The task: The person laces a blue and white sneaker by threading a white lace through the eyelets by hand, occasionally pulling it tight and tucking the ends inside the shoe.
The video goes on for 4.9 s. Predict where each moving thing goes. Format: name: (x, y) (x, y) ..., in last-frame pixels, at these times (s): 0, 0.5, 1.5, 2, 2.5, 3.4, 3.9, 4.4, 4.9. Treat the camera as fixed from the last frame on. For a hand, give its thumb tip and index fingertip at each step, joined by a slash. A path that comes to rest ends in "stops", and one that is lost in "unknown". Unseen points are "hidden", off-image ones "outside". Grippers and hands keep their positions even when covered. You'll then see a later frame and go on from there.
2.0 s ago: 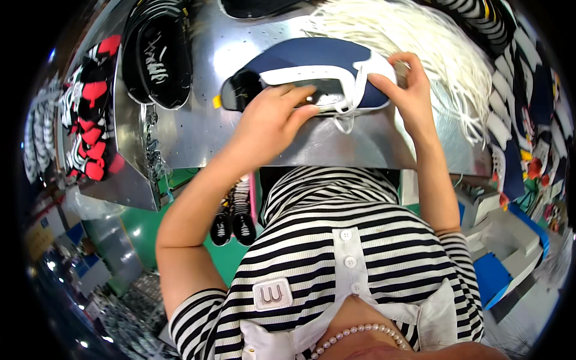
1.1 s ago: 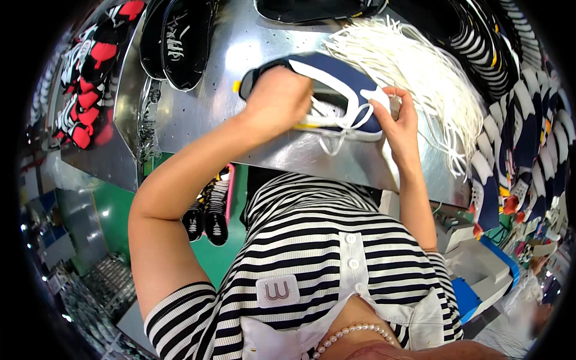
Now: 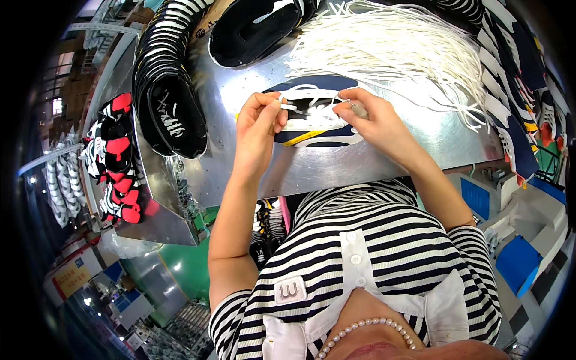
navy and white sneaker upper: (311, 112) (317, 113) (318, 110) (318, 110) (314, 118) (317, 119) (321, 120) (320, 120) (328, 124)
white shoelace: (311, 101) (316, 107) (345, 120) (342, 116) (344, 139) (344, 138) (351, 136) (329, 123) (339, 123)
small lacing awl with gray handle: (358, 108) (376, 96) (388, 80) (359, 92) (345, 103) hidden hidden hidden (360, 152)
left hand: (276, 101)/(279, 101) (274, 101)/(280, 105) (295, 170)/(300, 162) (306, 120)/(294, 108) (329, 110)/(326, 116) (324, 114)/(328, 124) (334, 117)/(329, 108) (262, 157)/(255, 146) (329, 134)/(315, 121)
right hand: (340, 111)/(341, 97) (354, 98)/(353, 85) (373, 69)/(362, 68) (339, 96)/(336, 95) (336, 112)/(341, 91) (341, 114)/(343, 110) (335, 90)/(335, 80) (350, 73)/(347, 63) (353, 150)/(354, 136)

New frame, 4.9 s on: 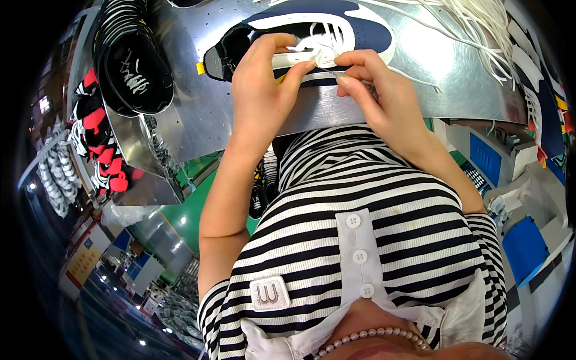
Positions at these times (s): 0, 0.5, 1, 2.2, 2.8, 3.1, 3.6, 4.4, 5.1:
navy and white sneaker upper: (301, 43) (299, 39) (300, 36) (282, 53) (281, 70) (286, 70) (285, 69) (282, 45) outside
white shoelace: (324, 47) (328, 46) (332, 44) (322, 79) (322, 71) (327, 75) (319, 77) (310, 47) outside
small lacing awl with gray handle: (353, 83) (347, 72) (353, 71) (322, 57) (318, 34) (328, 32) hidden hidden hidden
left hand: (311, 60)/(290, 46) (316, 65)/(298, 56) (315, 60)/(296, 51) (315, 85)/(306, 83) (301, 61)/(274, 37) (305, 62)/(282, 40) (302, 61)/(287, 39) (273, 68)/(253, 41) (286, 30)/(274, 16)
right hand: (343, 81)/(344, 62) (342, 74)/(349, 56) (348, 71)/(356, 56) (318, 67)/(308, 56) (295, 45)/(290, 36) (321, 43)/(323, 28) (326, 57)/(333, 47) (340, 64)/(352, 50) (319, 26)/(319, 21)

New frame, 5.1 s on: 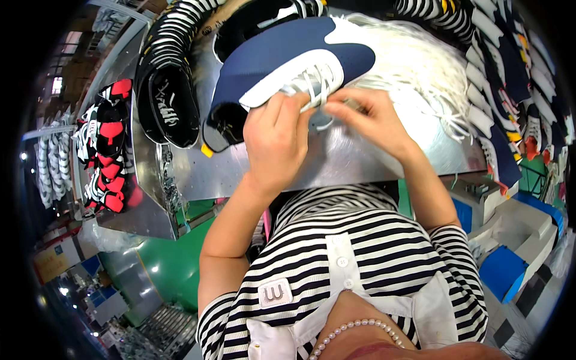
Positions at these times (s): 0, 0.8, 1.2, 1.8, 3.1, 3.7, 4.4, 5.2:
navy and white sneaker upper: (290, 76) (313, 90) (297, 89) (303, 112) (305, 122) (308, 123) (305, 132) (292, 134)
white shoelace: (315, 90) (341, 116) (327, 120) (323, 108) (319, 145) (325, 119) (329, 127) (312, 135)
small lacing awl with gray handle: hidden (348, 144) (352, 164) (346, 101) hidden (365, 77) (347, 97) (329, 118)
left hand: (308, 112)/(305, 102) (320, 120)/(318, 106) (308, 111)/(304, 98) (322, 126)/(310, 116) (313, 139)/(313, 136) (321, 145)/(317, 133) (317, 156)/(302, 108) (301, 129)/(288, 113)
right hand: (328, 112)/(328, 108) (350, 131)/(315, 143) (331, 168)/(330, 168) (330, 100)/(331, 92) (328, 131)/(323, 121) (346, 84)/(347, 75) (371, 45)/(369, 37) (319, 123)/(322, 115)

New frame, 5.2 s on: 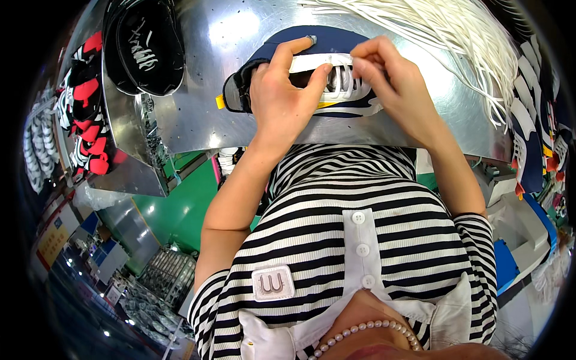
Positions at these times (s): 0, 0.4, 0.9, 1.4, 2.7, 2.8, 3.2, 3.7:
navy and white sneaker upper: (311, 74) (311, 71) (317, 68) (321, 66) (330, 58) (326, 57) (326, 58) (332, 62)
white shoelace: (340, 79) (334, 82) (338, 74) (330, 76) (351, 55) (347, 52) (351, 54) (357, 61)
small lacing awl with gray handle: (367, 61) (367, 58) (366, 54) hidden (373, 72) (367, 73) (366, 91) hidden
left hand: (324, 68)/(306, 46) (321, 72)/(310, 47) (323, 63)/(304, 34) (324, 68)/(316, 39) (335, 88)/(324, 70) (338, 83)/(323, 68) (340, 82)/(321, 66) (339, 90)/(340, 73)
right hand: (352, 66)/(356, 55) (340, 67)/(346, 56) (355, 56)/(355, 43) (340, 68)/(333, 58) (344, 72)/(344, 76) (338, 71)/(338, 72) (362, 93)/(367, 93) (371, 86)/(376, 85)

